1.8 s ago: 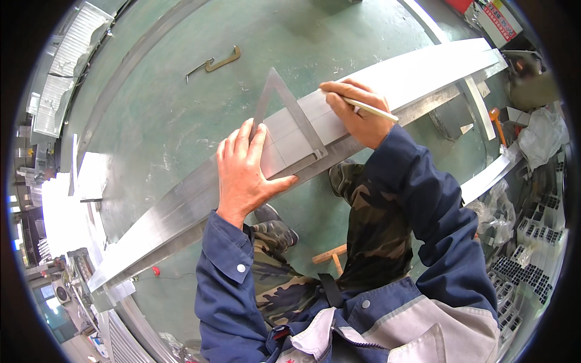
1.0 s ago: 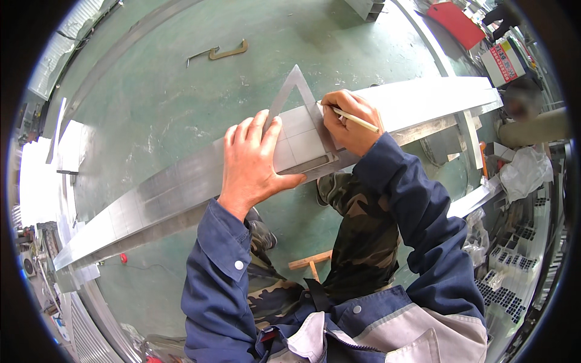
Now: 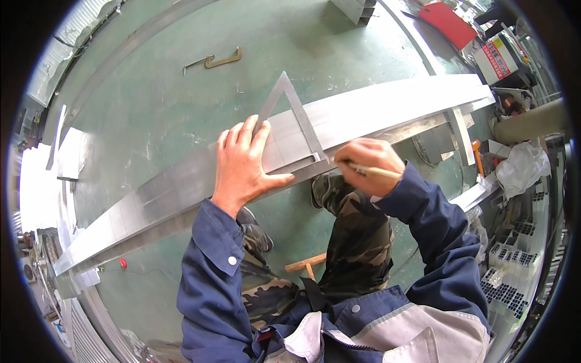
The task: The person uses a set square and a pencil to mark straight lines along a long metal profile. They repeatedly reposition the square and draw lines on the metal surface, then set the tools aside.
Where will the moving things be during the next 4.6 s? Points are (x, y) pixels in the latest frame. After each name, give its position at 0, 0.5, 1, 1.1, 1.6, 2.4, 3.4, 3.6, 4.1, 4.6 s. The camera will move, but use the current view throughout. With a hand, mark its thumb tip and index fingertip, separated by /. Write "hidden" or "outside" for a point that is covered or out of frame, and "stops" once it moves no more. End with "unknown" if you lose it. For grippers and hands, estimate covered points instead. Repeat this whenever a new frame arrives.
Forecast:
metal triangular set square: (301, 115) (322, 106) (323, 106) (324, 106) (325, 105) (326, 104) (325, 105) (323, 104) (350, 98) (354, 96)
light wooden pencil: (363, 171) (375, 136) (367, 134) (366, 135) (367, 135) (365, 106) (380, 141) (402, 142) (391, 127) (389, 126)
left hand: (287, 176)/(263, 123) (307, 169)/(286, 114) unknown
right hand: (344, 160)/(344, 157) (356, 149)/(359, 105) (348, 155)/(350, 107) (348, 154)/(350, 107) (347, 155)/(350, 107) (342, 100)/(342, 96) (362, 142)/(363, 138) (378, 134)/(378, 128) (370, 146)/(378, 100) (370, 142)/(377, 101)

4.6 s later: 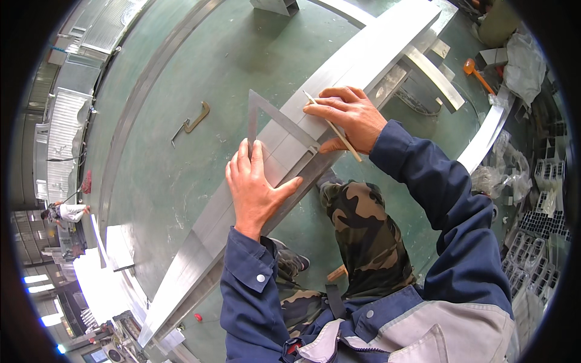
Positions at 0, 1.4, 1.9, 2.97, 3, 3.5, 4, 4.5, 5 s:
metal triangular set square: (282, 119) (283, 118) (282, 118) (308, 93) stops
light wooden pencil: (334, 126) (315, 100) (341, 119) (361, 104) (360, 104) (357, 111) stops
left hand: (294, 180)/(254, 142) (296, 178)/(257, 142) (294, 178)/(256, 141) (322, 150)/(278, 114) (324, 149)/(281, 112) (318, 156)/(280, 117) stops
right hand: (323, 154)/(305, 109) (292, 107)/(290, 103) (320, 128)/(318, 126) (348, 130)/(338, 86) (347, 130)/(336, 86) (344, 131)/(335, 94) stops

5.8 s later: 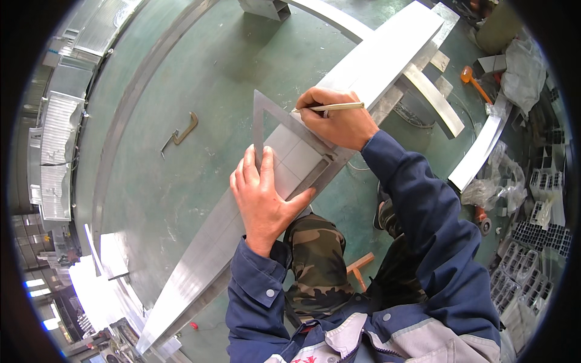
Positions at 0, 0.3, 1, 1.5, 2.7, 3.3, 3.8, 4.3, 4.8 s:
metal triangular set square: (291, 123) (291, 123) (293, 123) (293, 122) (317, 96) stops
light wooden pencil: (330, 107) (329, 110) (367, 128) (378, 117) (371, 118) (359, 73) (347, 77) (355, 78) (388, 86)
left hand: (305, 190)/(266, 148) (306, 190)/(266, 148) (305, 188)/(265, 148) (305, 187)/(264, 144) (323, 160)/(285, 119) (329, 159)/(289, 119) stops
right hand: (305, 112)/(302, 108) (304, 113)/(301, 109) (338, 139)/(337, 134) (352, 127)/(347, 89) (352, 132)/(345, 91) (332, 75)/(332, 74) (322, 81)/(321, 78) (332, 85)/(334, 85) (364, 98)/(365, 102)

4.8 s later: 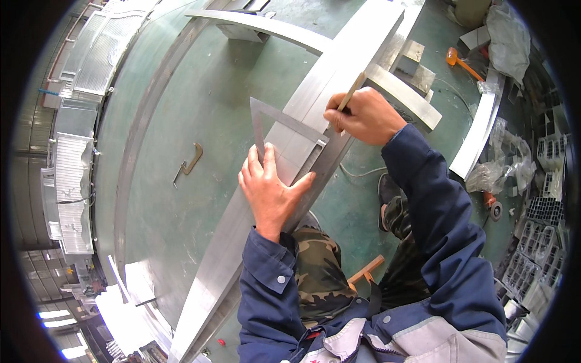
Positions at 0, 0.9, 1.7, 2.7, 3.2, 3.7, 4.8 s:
metal triangular set square: (288, 120) (304, 93) (305, 92) (305, 92) (304, 92) hidden (324, 70)
light wooden pencil: (349, 96) (362, 106) (362, 108) (332, 74) (330, 76) (369, 88) (383, 98)
left hand: (309, 176)/(265, 145) (325, 146)/(280, 116) (323, 145)/(280, 117) (329, 144)/(285, 116) (329, 144)/(287, 116) unknown
right hand: (325, 114)/(331, 117) (341, 115)/(332, 80) (341, 116)/(333, 82) (312, 83)/(309, 78) (312, 83)/(308, 78) (349, 99)/(347, 96) (358, 99)/(360, 65)

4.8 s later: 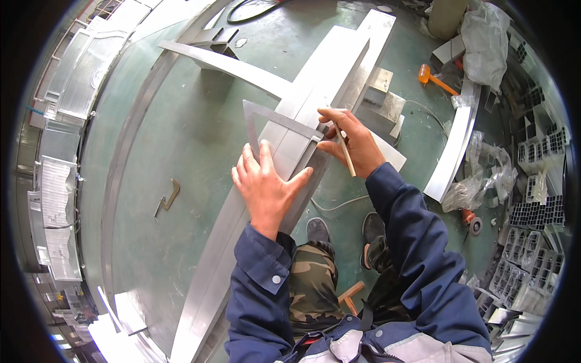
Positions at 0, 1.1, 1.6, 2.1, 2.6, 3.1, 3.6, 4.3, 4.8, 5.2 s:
metal triangular set square: (281, 120) (281, 119) (281, 117) (280, 117) (281, 119) (284, 117) (293, 99) (298, 91) stops
light wooden pencil: (343, 145) (345, 139) (307, 93) (306, 94) (307, 92) (358, 109) (350, 125) (349, 119) stops
left hand: (304, 170)/(260, 143) (305, 171)/(263, 144) (308, 169)/(265, 142) (308, 170)/(265, 142) (308, 170)/(265, 142) (309, 169)/(266, 142) (317, 148)/(272, 120) (320, 139)/(278, 113) (319, 140)/(278, 114) unknown
right hand: (317, 148)/(318, 112) (322, 134)/(317, 104) (285, 104)/(283, 100) (284, 106)/(282, 102) (290, 107)/(289, 106) (334, 119)/(332, 115) (329, 116)/(336, 91) (332, 104)/(338, 86) stops

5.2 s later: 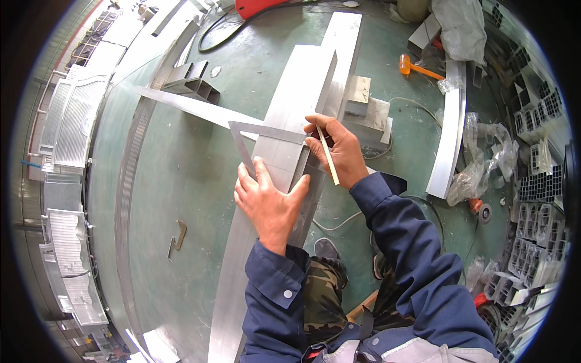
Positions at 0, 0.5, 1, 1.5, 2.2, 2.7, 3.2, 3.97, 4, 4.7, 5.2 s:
metal triangular set square: (268, 132) (269, 132) (270, 132) (272, 133) (267, 131) (269, 134) (271, 136) (281, 110) stops
light wooden pencil: (327, 152) (327, 154) (330, 149) (311, 102) (294, 112) (337, 111) (342, 133) (348, 120) (348, 119) (346, 118) (345, 115)
right hand: (305, 141)/(308, 119) (306, 142)/(307, 119) (313, 138)/(313, 114) (283, 116)/(282, 116) (272, 123)/(269, 119) (320, 127)/(319, 126) (322, 137)/(316, 111) (326, 125)/(328, 97) (326, 125)/(328, 97) (326, 122)/(326, 97) (329, 117)/(325, 93)

